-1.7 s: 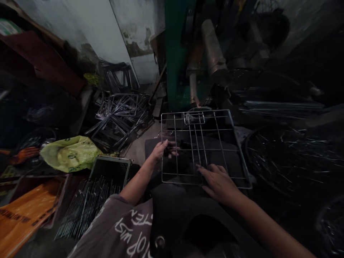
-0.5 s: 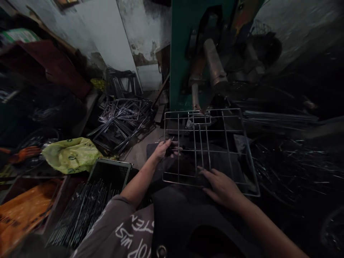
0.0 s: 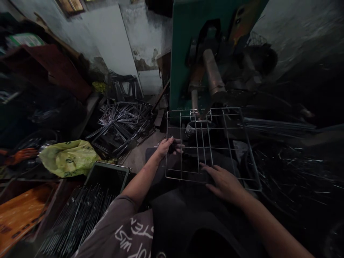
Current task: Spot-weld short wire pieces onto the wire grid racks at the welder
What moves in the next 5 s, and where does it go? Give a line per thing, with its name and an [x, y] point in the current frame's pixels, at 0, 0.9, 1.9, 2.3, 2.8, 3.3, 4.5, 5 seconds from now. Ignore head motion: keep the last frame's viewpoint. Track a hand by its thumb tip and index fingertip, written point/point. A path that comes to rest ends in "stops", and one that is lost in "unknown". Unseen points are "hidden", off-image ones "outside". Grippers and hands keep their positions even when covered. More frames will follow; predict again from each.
wire grid rack: [210, 146] [207, 138] [195, 106] [194, 104] [191, 105] [189, 105] [182, 107] [167, 105]
left hand: [173, 137]/[180, 141] [174, 132]/[180, 135] [165, 105]/[172, 105] [163, 104]/[170, 104] [164, 104]/[171, 104] [162, 104]/[168, 104] [173, 126]/[167, 126] [161, 127]/[156, 126]
right hand: [209, 182]/[201, 169] [211, 173]/[203, 160] [207, 124]/[208, 117] [205, 121]/[204, 113] [204, 119]/[202, 113] [210, 123]/[209, 115] unknown

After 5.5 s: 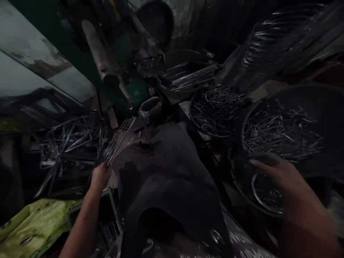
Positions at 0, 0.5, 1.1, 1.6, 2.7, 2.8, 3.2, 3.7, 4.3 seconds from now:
wire grid rack: [118, 142] [138, 138] [141, 139] [141, 133] [136, 127] [136, 126] [133, 123] [129, 121] [127, 120]
short wire piece: hidden hidden hidden [171, 147] [144, 125] [143, 124] [138, 120] [134, 116] [132, 114]
left hand: [111, 162]/[110, 166] [126, 160]/[123, 162] [129, 159]/[126, 162] [129, 155]/[127, 156] [126, 149]/[126, 152] [126, 148]/[126, 152] [124, 145]/[124, 150] [121, 142]/[122, 148] [120, 142]/[121, 149]
right hand: [237, 154]/[239, 155] [181, 155]/[179, 154] [182, 159]/[186, 160] [171, 147]/[173, 144] [143, 122]/[151, 119] [143, 121]/[151, 119] [139, 118]/[147, 115] [134, 115]/[142, 113] [132, 114]/[140, 111]

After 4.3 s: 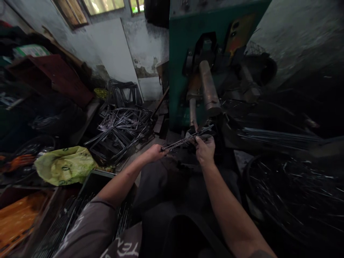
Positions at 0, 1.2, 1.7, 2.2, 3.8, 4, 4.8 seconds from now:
wire grid rack: [187, 138] [193, 137] [185, 140] [188, 142] [189, 138] [192, 140] [213, 141]
left hand: [169, 151]/[164, 156] [178, 149]/[171, 154] [169, 151]/[164, 153] [170, 150]/[165, 153] [169, 149]/[167, 151] [170, 150]/[167, 152] [189, 150]/[184, 153]
right hand: [197, 137]/[203, 138] [202, 143]/[204, 144] [291, 254]/outside unknown

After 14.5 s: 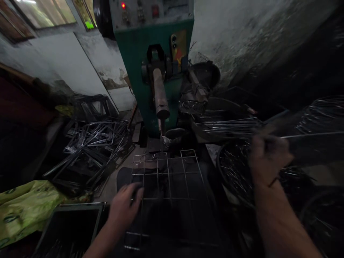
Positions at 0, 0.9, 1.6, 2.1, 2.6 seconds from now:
wire grid rack: [166, 196] [167, 204] [172, 203] [173, 198] [172, 198]
rectangular wire frame: [301, 147] [217, 195] [174, 204] [174, 199] [172, 200]
left hand: [146, 191]/[145, 187] [160, 203]/[158, 198] [124, 225]/[124, 224] [129, 200]/[127, 197] [130, 193]/[129, 188]

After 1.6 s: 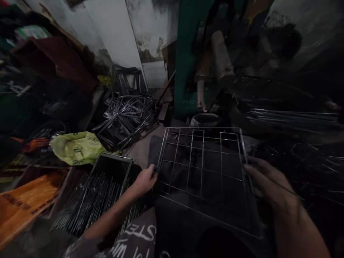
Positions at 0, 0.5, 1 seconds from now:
left hand: [158, 174]/[158, 173] [161, 160]/[159, 157] [162, 155]/[161, 151]

